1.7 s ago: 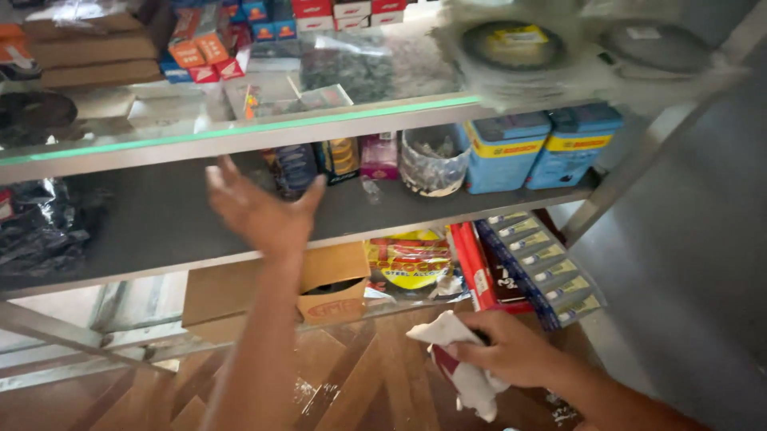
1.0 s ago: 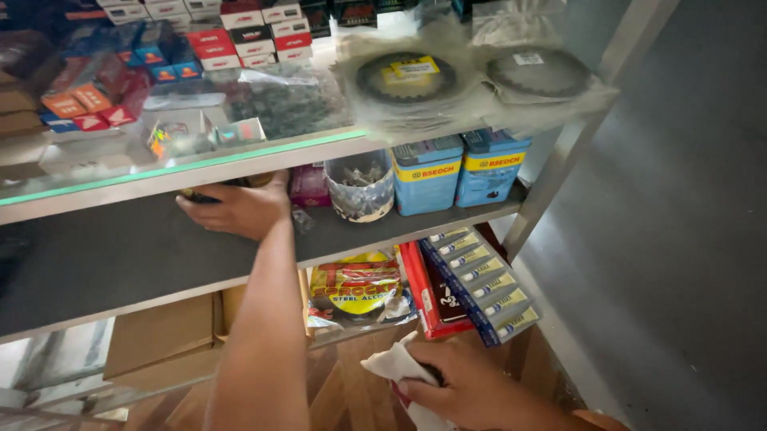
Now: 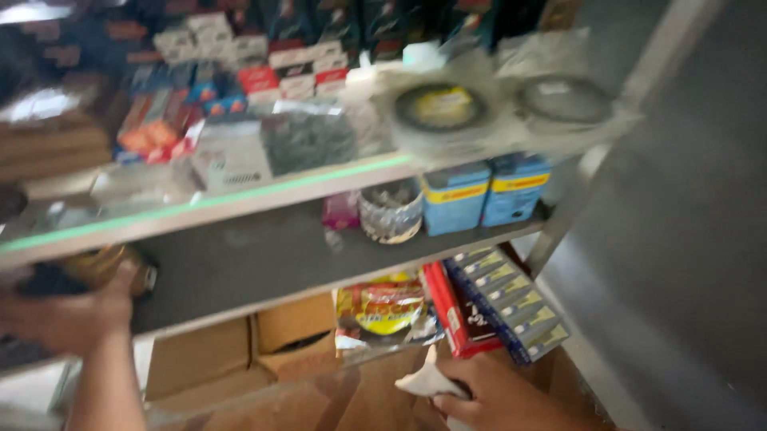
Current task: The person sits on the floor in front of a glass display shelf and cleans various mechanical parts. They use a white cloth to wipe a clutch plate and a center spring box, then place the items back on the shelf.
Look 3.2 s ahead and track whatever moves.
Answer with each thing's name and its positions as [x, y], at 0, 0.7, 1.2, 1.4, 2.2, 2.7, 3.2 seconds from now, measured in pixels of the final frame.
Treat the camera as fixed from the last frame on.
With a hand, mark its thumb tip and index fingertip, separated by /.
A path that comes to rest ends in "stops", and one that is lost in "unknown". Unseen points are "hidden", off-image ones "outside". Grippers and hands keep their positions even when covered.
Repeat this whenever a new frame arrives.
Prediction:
white cloth: [429, 383] [427, 402] [446, 392] [451, 391] [433, 397] [444, 387] [440, 402]
pair of blue and gold spring boxes: [86, 271] [121, 286] stops
bagged clutch plate with yellow label: [440, 109] [440, 109] [426, 105] [372, 121] [282, 155] [293, 150] [298, 161]
left hand: [114, 264]/[20, 279] [461, 187]/[469, 127] [426, 135]/[422, 128] [358, 158]/[360, 150] [294, 110]/[235, 119] [309, 171]/[302, 132] [327, 192]/[303, 122]
right hand: [444, 405]/[440, 396] [441, 416]/[433, 385] [461, 411]/[465, 403] [466, 407]/[472, 401] [445, 408]/[452, 396] [457, 402]/[465, 392] [454, 415]/[456, 405]

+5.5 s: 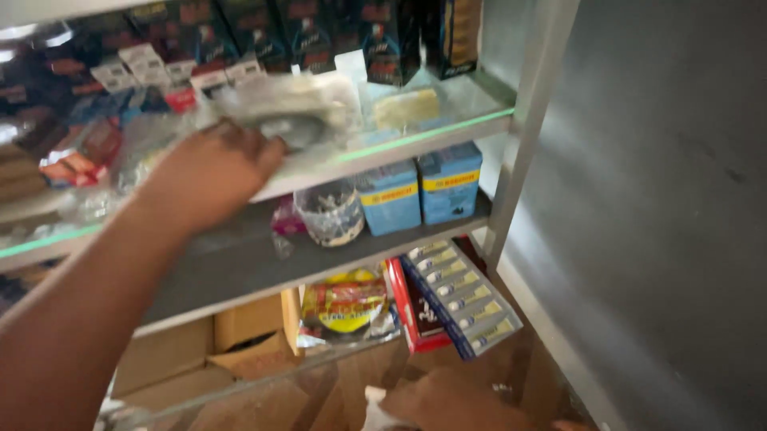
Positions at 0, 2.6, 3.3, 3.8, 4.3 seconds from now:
white cloth: [378, 411] hidden [336, 339] [303, 363] [291, 326]
bagged clutch plate with white label: [285, 132] [264, 150] stops
black center spring box: [391, 40] [413, 249] [306, 352] [340, 405] [325, 376]
left hand: [258, 162]/[266, 147] [360, 320]/[347, 254] [255, 390]/[238, 316] outside/[258, 353] [317, 413]/[281, 341]
right hand: [398, 424]/[390, 411] [421, 368]/[408, 362] [335, 407]/[326, 370] [325, 409]/[331, 376] [317, 362]/[300, 343]

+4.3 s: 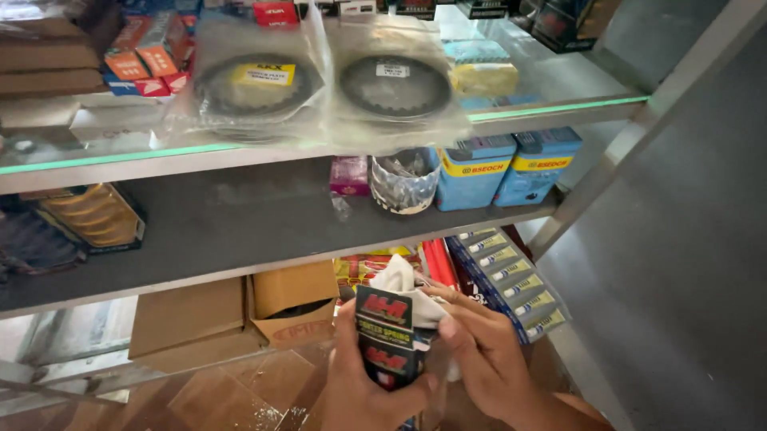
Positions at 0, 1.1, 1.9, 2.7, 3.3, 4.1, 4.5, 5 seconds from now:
white cloth: [407, 290] [377, 335] [360, 300] [413, 398] [406, 357] [398, 366] [404, 321] [394, 392]
black center spring box: [389, 347] [346, 373] [370, 369] [369, 363] [346, 354] [335, 329] [406, 397] [302, 331]
left hand: [431, 385]/[384, 305] [347, 353]/[320, 293] [347, 322]/[333, 297] [326, 333]/[342, 310] [300, 334]/[314, 305] [325, 319]/[307, 293] [386, 338]/[391, 318] [231, 314]/[269, 289]
right hand: [444, 331]/[415, 309] [407, 430]/[373, 390] [405, 373]/[380, 330] [414, 393]/[393, 328] [405, 369]/[380, 349] [385, 412]/[386, 329] [413, 349]/[399, 283] [423, 372]/[406, 330]

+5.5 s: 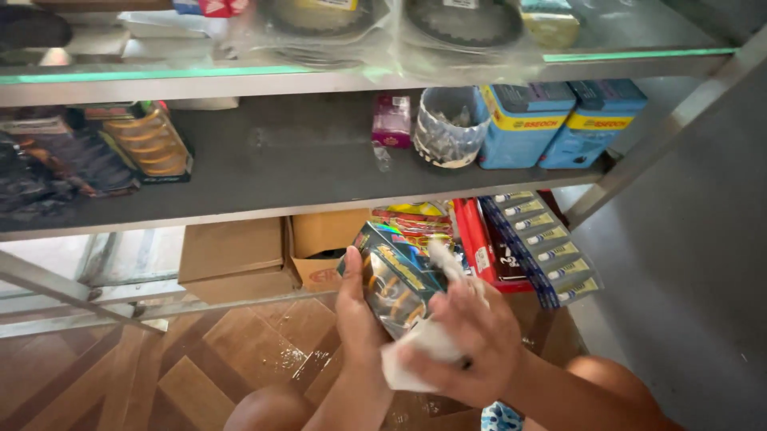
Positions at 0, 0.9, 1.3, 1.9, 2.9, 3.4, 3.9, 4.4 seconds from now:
white cloth: [429, 347] [452, 267] [460, 301] [475, 319] [507, 284] [472, 303] [491, 322] [475, 330]
black center spring box: [398, 287] [418, 313] [405, 308] [416, 288] [449, 303] [428, 299] [261, 213] [135, 154]
left hand: [349, 255]/[387, 248] [412, 278]/[400, 253] [398, 287]/[396, 247] [463, 331]/[413, 270] [487, 341]/[437, 276] [454, 324]/[446, 291] [304, 211]/[221, 194] [196, 151]/[81, 159]
right hand: [404, 348]/[402, 341] [472, 287]/[440, 290] [431, 346]/[424, 278] [477, 331]/[464, 256] [486, 316]/[487, 297] [490, 323]/[476, 300] [486, 301]/[468, 290] [460, 313]/[451, 304]

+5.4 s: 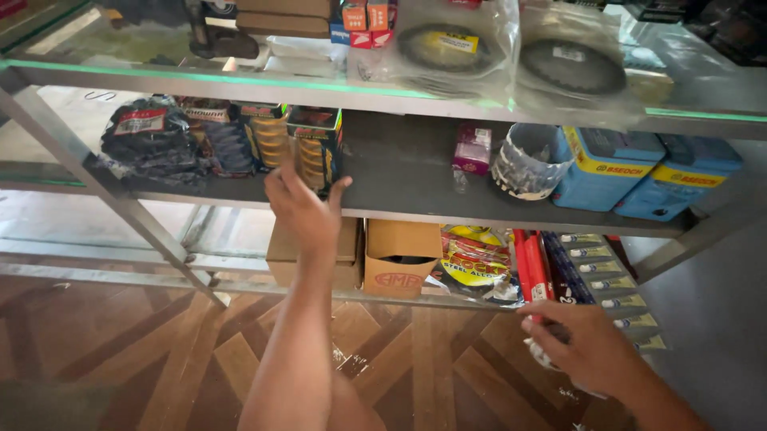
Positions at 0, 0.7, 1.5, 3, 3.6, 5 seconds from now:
white cloth: [545, 351] outside outside [677, 390] [649, 346] [584, 335]
black center spring box: [733, 34] [733, 34] outside [545, 380] [543, 372] [576, 400]
left hand: [354, 176]/[290, 158] [336, 186]/[315, 192] [387, 199]/[380, 197] [543, 368]/[515, 316] [536, 352]/[517, 313] [546, 364]/[535, 330]
right hand: [531, 328]/[525, 316] outside outside [693, 388]/[693, 339] [720, 326]/[695, 321] [597, 346]/[578, 296]

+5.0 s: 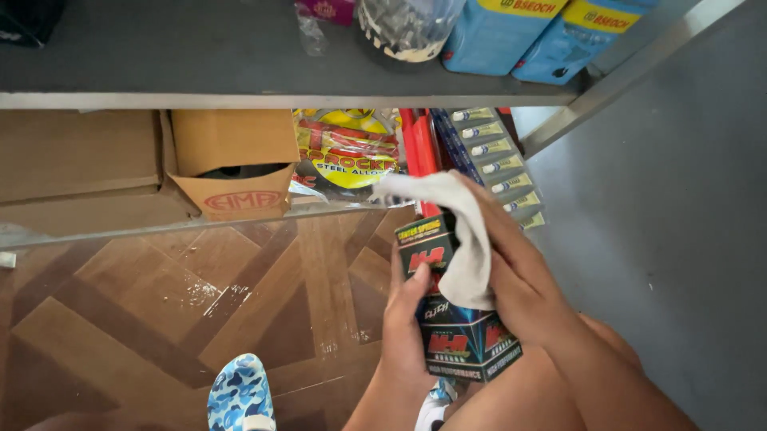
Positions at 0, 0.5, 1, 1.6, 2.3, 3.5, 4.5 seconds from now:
white cloth: [461, 233] [361, 281] [429, 273] [444, 221] [505, 241] [494, 258] [484, 322]
black center spring box: [453, 305] [332, 263] [393, 295] [424, 287] [378, 290] [426, 270] [447, 271]
left hand: [421, 273]/[411, 232] [296, 248]/[333, 222] [376, 266]/[366, 212] [391, 268]/[366, 217] [340, 267]/[320, 209] [458, 306]/[385, 229] [460, 302]/[435, 236]
right hand: [475, 245]/[456, 186] [415, 370]/[377, 291] [432, 345]/[433, 221] [462, 269]/[447, 252] [568, 224]/[531, 193] [504, 257]/[487, 222] [469, 273]/[462, 261]

